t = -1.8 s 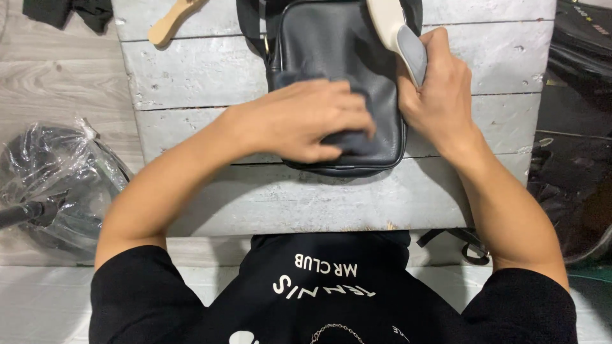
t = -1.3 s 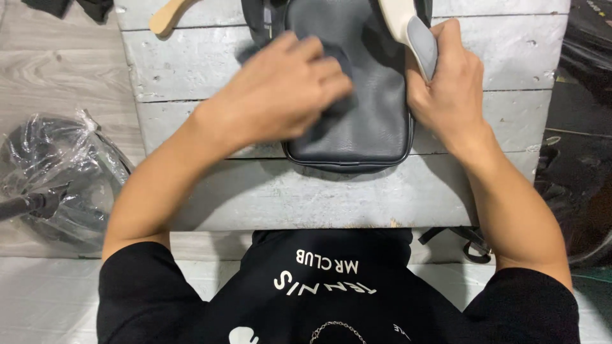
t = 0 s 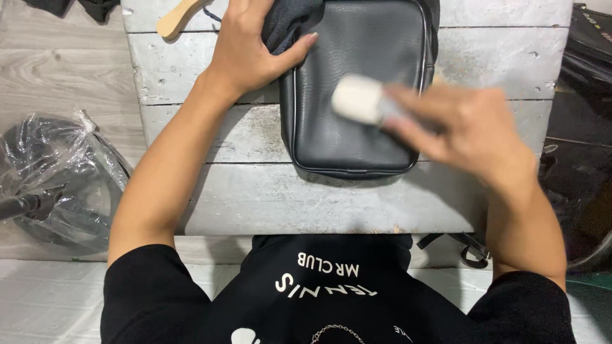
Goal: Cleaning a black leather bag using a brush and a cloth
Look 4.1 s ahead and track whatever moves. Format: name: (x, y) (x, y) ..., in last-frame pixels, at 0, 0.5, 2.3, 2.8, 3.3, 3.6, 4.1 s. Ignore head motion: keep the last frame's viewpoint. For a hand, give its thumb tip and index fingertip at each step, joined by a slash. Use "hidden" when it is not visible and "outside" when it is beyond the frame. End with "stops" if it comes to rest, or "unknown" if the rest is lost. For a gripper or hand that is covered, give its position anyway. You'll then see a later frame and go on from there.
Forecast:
white brush with grey handle: (384, 107) (366, 148) (384, 106) (394, 123) (391, 102) (403, 85) (365, 147)
right hand: (393, 121)/(389, 89) (379, 154)/(384, 132) (386, 114)/(414, 100) (399, 134)/(416, 101) (395, 126)/(394, 103) (399, 108)/(414, 94) (378, 154)/(394, 139)

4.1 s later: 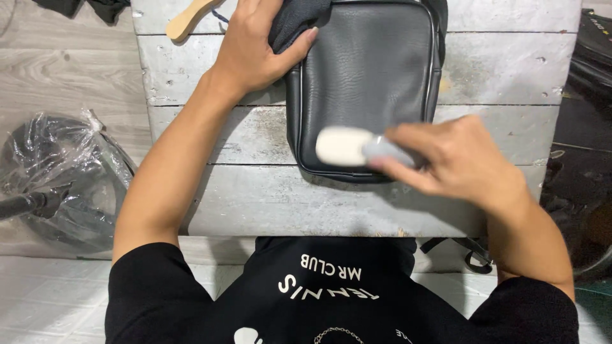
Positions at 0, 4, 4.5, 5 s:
white brush with grey handle: (369, 149) (405, 139) (413, 153) (410, 151)
left hand: (311, 31)/outside (312, 34)/(295, 15) (312, 34)/(297, 9) (314, 33)/(295, 18)
right hand: (381, 157)/(397, 141) (413, 150)/(427, 135) (414, 165)/(424, 149) (416, 165)/(429, 147)

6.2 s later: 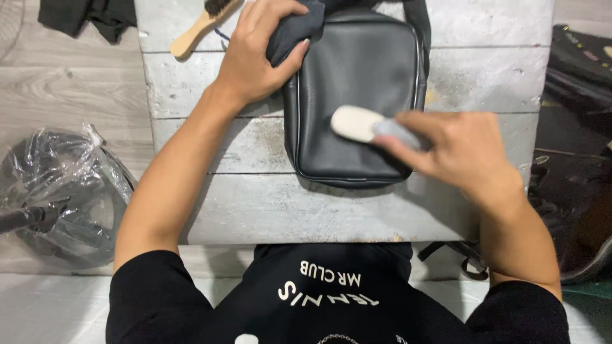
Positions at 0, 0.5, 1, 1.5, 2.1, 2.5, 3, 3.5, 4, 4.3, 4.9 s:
white brush with grey handle: (378, 129) (362, 51) (375, 54) (359, 114) (383, 107) (396, 133) (405, 134) (367, 157) (371, 138) (380, 127) (416, 129)
dark grey cleaning cloth: (295, 28) (285, 9) (287, 8) (289, 9) (289, 10) (291, 10) (290, 13) (287, 34) (294, 24) (291, 29) (287, 38)
left hand: (305, 41)/(302, 14) (289, 33)/(300, 31) (292, 35)/(301, 34) (293, 35)/(299, 34) (293, 35)/(300, 33) (294, 34)/(299, 35) (293, 36)/(300, 34) (292, 39)/(299, 36) (294, 37)/(301, 34) (294, 40)/(301, 37) (297, 40)/(304, 39)
right hand: (384, 142)/(392, 122) (365, 60)/(387, 50) (370, 62)/(393, 50) (354, 117)/(386, 114) (379, 116)/(406, 108) (389, 144)/(417, 130) (401, 144)/(426, 123) (367, 167)/(404, 157) (368, 146)/(404, 137) (381, 129)/(416, 125) (406, 141)/(440, 130)

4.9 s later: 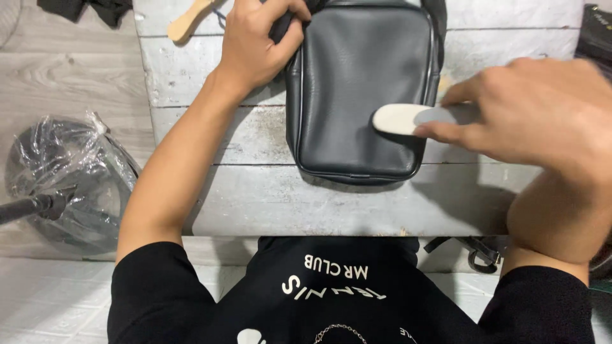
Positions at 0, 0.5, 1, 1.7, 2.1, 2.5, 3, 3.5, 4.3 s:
white brush with grey handle: (423, 118) (387, 152) (411, 74) (397, 92) (387, 97) (374, 110) (365, 61) (359, 43) (344, 100)
dark grey cleaning cloth: (285, 19) (282, 25) (283, 24) (283, 21) (282, 27) (282, 26) (292, 7) (285, 15) (284, 21)
right hand: (412, 132)/(449, 120) (391, 162)/(432, 150) (408, 93)/(448, 89) (392, 103)/(438, 103) (386, 111)/(431, 104) (372, 121)/(420, 119) (363, 71)/(405, 61) (358, 55)/(401, 48) (345, 110)/(383, 98)

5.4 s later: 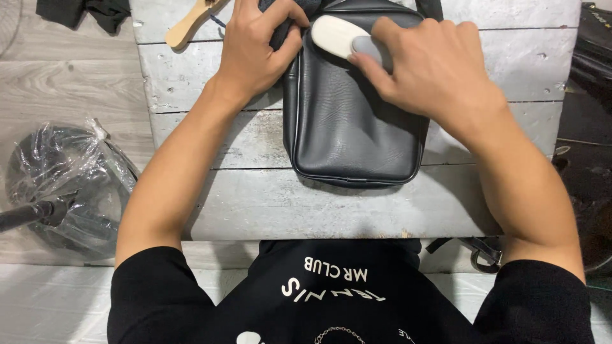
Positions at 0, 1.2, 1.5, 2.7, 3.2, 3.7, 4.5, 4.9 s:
white brush with grey handle: (354, 43) (351, 95) (360, 115) (379, 95) (385, 152) (363, 144) (360, 139) (392, 136)
dark grey cleaning cloth: (292, 12) (294, 7) (293, 10) hidden (280, 33) (282, 34) (283, 32) (284, 28)
right hand: (355, 57)/(392, 47) (351, 105)/(388, 100) (359, 121)/(394, 111) (379, 113)/(423, 109) (390, 151)/(433, 144) (374, 157)/(401, 141) (367, 149)/(402, 135) (391, 148)/(433, 137)

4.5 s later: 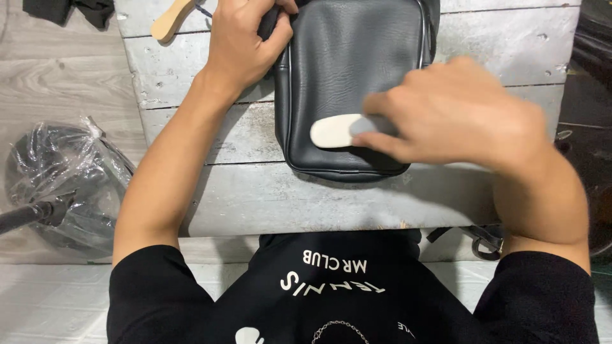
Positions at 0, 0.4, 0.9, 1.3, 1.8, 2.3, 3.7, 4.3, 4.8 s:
white brush with grey handle: (354, 130) (387, 126) (374, 92) (381, 66) (381, 68) (386, 57) (373, 144) (394, 72) (357, 131)
dark grey cleaning cloth: (270, 20) (271, 16) outside outside outside outside outside outside outside
left hand: (283, 12)/(289, 15) (282, 14)/(289, 12) (279, 11)/(288, 6) (283, 11)/(287, 3) (286, 12)/(290, 3) (303, 30)/(290, 4) (301, 34)/(290, 6) stops
right hand: (361, 141)/(397, 125) (385, 139)/(428, 126) (376, 102)/(416, 69) (379, 85)/(395, 48) (383, 84)/(394, 50) (385, 79)/(398, 41) (389, 149)/(369, 116) (396, 99)/(396, 66) (373, 148)/(360, 116)

